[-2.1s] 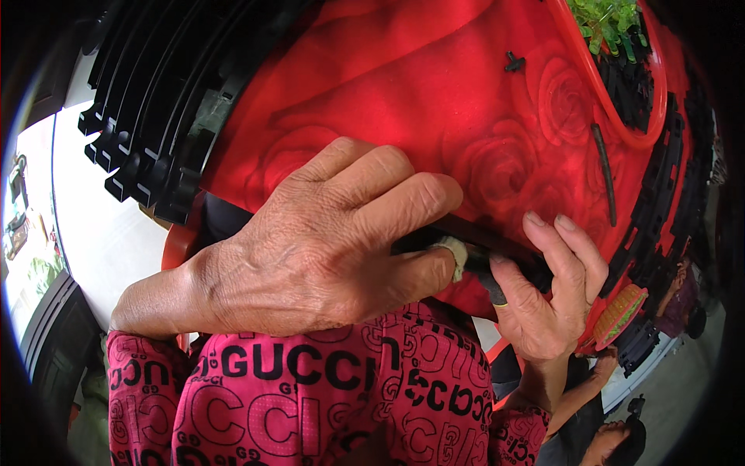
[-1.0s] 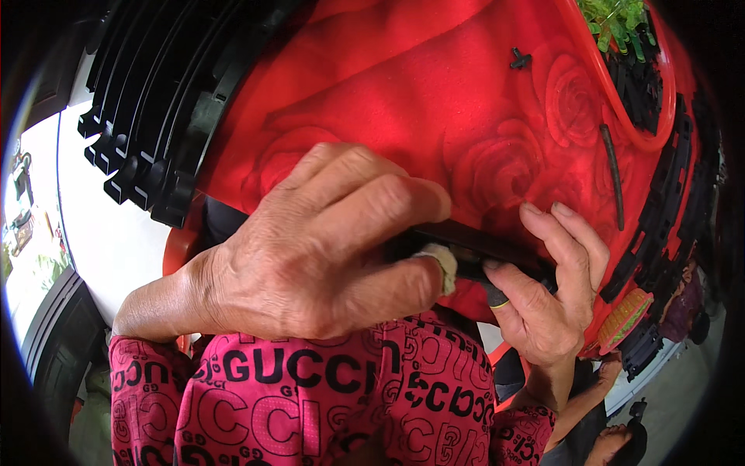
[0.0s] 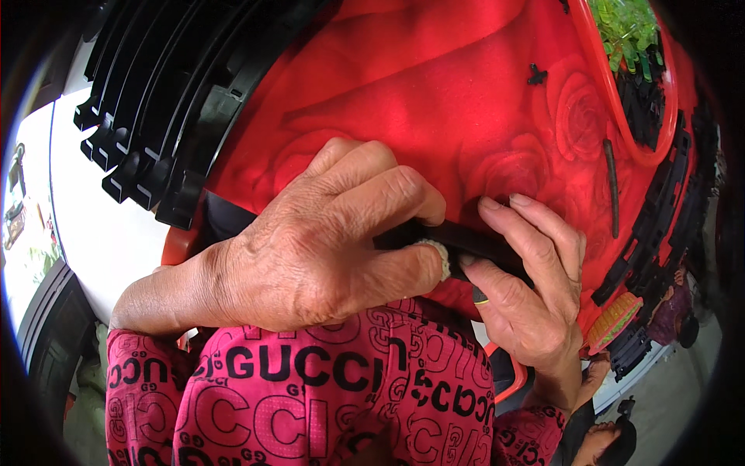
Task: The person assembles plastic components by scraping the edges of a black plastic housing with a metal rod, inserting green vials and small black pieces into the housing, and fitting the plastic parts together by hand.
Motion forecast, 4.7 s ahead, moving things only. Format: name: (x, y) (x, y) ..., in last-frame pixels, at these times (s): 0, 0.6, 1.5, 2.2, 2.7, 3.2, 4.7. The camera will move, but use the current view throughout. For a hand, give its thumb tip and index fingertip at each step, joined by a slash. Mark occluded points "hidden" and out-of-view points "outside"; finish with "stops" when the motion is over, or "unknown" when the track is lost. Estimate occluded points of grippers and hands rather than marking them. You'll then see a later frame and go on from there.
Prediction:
long black plastic housing: (448, 240) (449, 250) (457, 251) (447, 237) (476, 248) (469, 241) (455, 261)
left hand: (395, 286)/(417, 265) (392, 282)/(408, 274) (401, 276)/(404, 270) (385, 253)/(421, 253) (400, 230)/(413, 234) (390, 225)/(408, 226) (404, 268)/(418, 277)
right hand: (479, 276)/(474, 260) (493, 293)/(503, 267) (525, 277)/(526, 253) (501, 252)/(499, 228) (676, 405)/(683, 352) unknown

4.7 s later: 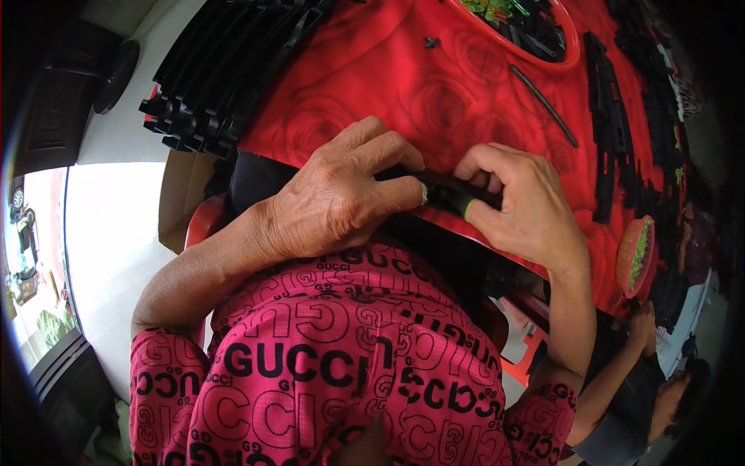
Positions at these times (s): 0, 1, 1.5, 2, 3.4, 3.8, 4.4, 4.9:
long black plastic housing: (433, 186) (441, 222) (459, 249) (455, 252) (462, 180) (460, 177) (460, 122) (459, 124)
left hand: (394, 201)/(404, 197) (414, 223)/(419, 199) (444, 256)/(424, 232) (448, 267)/(429, 239) (440, 217)/(447, 163) (439, 217)/(444, 168) (419, 163)/(440, 104) (424, 165)/(439, 110)
right hand: (471, 199)/(469, 181) (498, 251)/(498, 216) (497, 267)/(504, 244) (487, 273)/(499, 249) (496, 205)/(494, 175) (483, 199)/(478, 173) (533, 53)/(534, 44) (525, 48)/(521, 35)

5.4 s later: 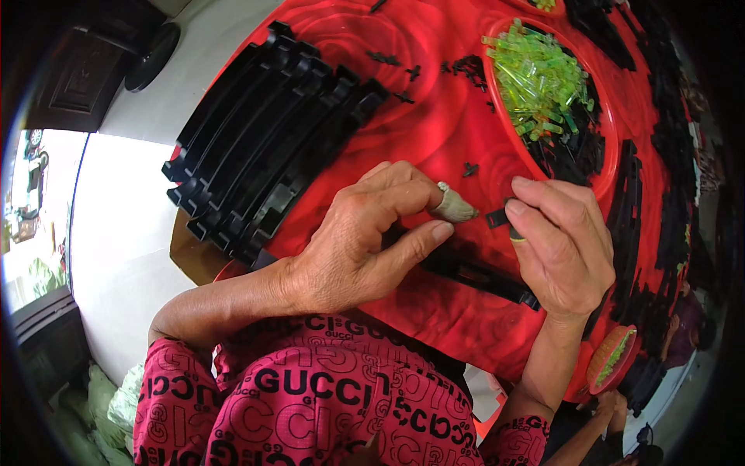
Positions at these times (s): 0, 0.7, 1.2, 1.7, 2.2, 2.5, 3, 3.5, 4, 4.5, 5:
long black plastic housing: (456, 268) (456, 268) (456, 268) (478, 290) (459, 354) (459, 392) (454, 386) (450, 378) (439, 360) (424, 349) (422, 342)
small flat black plastic strip: (498, 218) (472, 205) (474, 226) (562, 279) (552, 328) (555, 371) (545, 357) (558, 356) (545, 332) (440, 364) (427, 353)
left hand: (438, 232)/(453, 213) (435, 224)/(430, 224) (437, 236)/(431, 226) (423, 295)/(472, 258) (440, 356)/(453, 337) (438, 389)/(443, 374) (440, 392)/(435, 369) (430, 380)/(431, 360) (406, 381)/(420, 348) (400, 368)/(411, 347) (395, 356)/(405, 336)
right hand: (514, 212)/(513, 200) (507, 230)/(514, 160) (499, 238)/(500, 205) (568, 290)/(572, 279) (552, 349)/(564, 337) (551, 397)/(567, 381) (550, 377)/(556, 370) (558, 373)/(563, 367) (552, 347)/(555, 337) (456, 374)/(462, 365) (449, 368)/(446, 352)

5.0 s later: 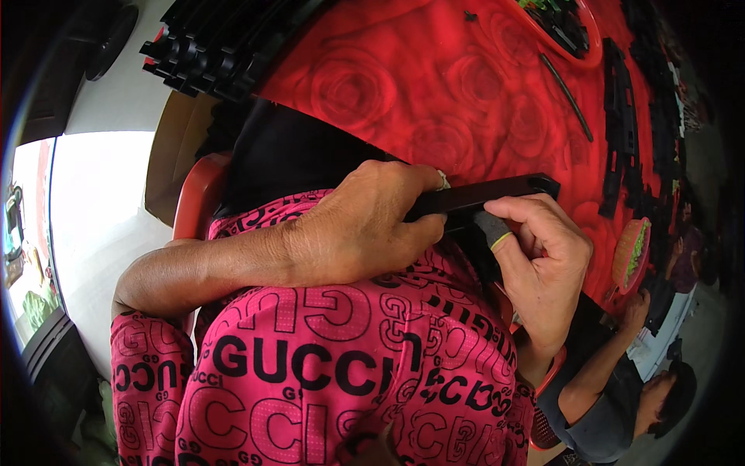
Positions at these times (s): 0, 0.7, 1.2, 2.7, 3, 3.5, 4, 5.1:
long black plastic housing: (459, 204) (468, 214) (468, 214) (474, 220) (471, 222) (467, 221) (469, 222) (482, 228)
small flat black plastic strip: (468, 214) (486, 225) (480, 226) hidden hidden hidden hidden hidden
left hand: (431, 226)/(434, 206) (438, 230)/(438, 221) (442, 229)/(440, 219) (456, 237)/(437, 220) (446, 238)/(431, 221) (444, 239)/(431, 217) (443, 239)/(427, 226) (467, 239)/(465, 218)
right hand: (497, 232)/(493, 206) (513, 233)/(510, 213) (507, 224)/(503, 210) (502, 233)/(516, 230) (494, 236)/(512, 233) (490, 239)/(504, 227) (491, 241)/(504, 230) (563, 191)/(556, 165)

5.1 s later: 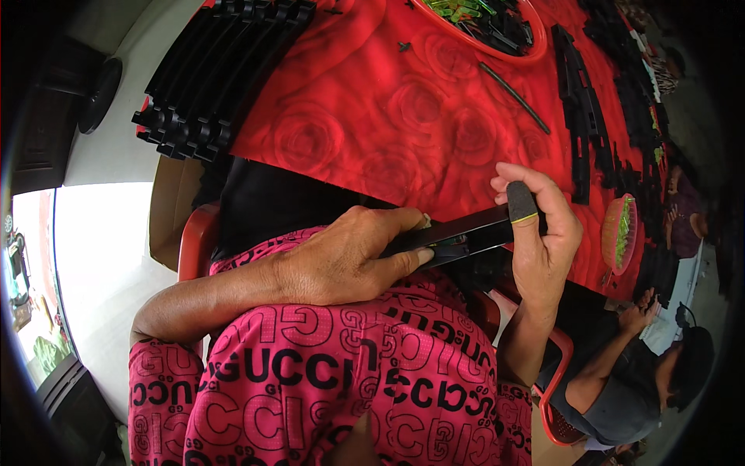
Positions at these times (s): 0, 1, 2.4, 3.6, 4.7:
long black plastic housing: (440, 241) (443, 238) (429, 233) (427, 222) (424, 239)
left hand: (426, 253)/(426, 234) (426, 251)/(408, 255) (421, 244)/(386, 246) (414, 235)/(415, 215) (420, 247)/(409, 242)
right hand: (511, 192)/(500, 169) (501, 242)/(484, 202) (469, 238)/(461, 221) (484, 158)/(448, 177) (498, 172)/(455, 195)

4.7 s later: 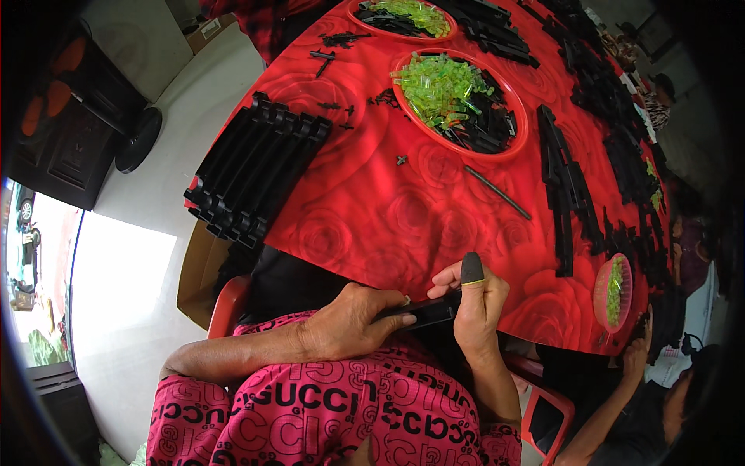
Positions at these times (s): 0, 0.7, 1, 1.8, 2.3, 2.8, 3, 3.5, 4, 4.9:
long black plastic housing: (413, 315) (410, 320) (409, 324) (413, 305) (407, 286) (398, 287) (393, 284) (391, 259) (390, 243) (396, 237)
dark metal rod: (498, 192) (498, 192) (498, 192) (498, 192) (498, 192) (498, 192) (498, 192) (498, 192) (532, 184) (465, 224)
left hand: (411, 321)/(403, 318) (404, 330)/(408, 315) (406, 333)/(403, 323) (381, 315)/(388, 303) (380, 296)/(380, 279) (367, 294)/(376, 273) (364, 294)/(374, 276) (378, 274)/(368, 256) (377, 257)/(363, 233) (387, 268)/(390, 227)
right hand: (469, 259)/(439, 279) (501, 260)/(457, 278) (497, 268)/(455, 284) (525, 246)/(482, 262) (465, 294)/(443, 274) (454, 299)/(438, 281) (447, 301)/(430, 283) (495, 201)/(494, 175) (532, 185)/(526, 172) (491, 216)/(471, 229)

